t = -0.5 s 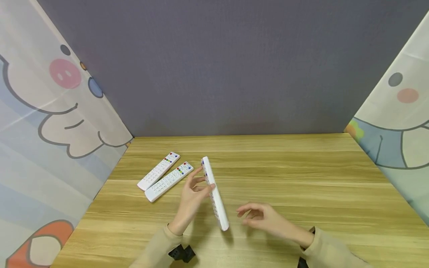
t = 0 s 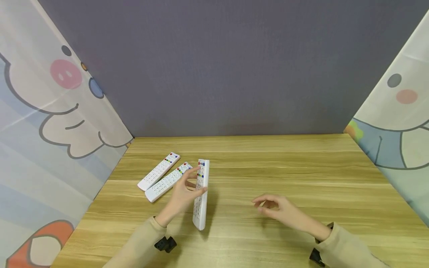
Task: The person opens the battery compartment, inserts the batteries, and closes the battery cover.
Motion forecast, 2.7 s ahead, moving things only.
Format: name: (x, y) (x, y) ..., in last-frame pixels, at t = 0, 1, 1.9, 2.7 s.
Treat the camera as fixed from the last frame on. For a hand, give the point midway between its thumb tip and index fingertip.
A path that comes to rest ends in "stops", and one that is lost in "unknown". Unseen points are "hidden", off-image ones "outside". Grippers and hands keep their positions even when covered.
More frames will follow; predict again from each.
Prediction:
white remote control: (201, 194) (191, 188) (191, 187) hidden
right hand: (257, 210) (280, 192) (280, 192) unknown

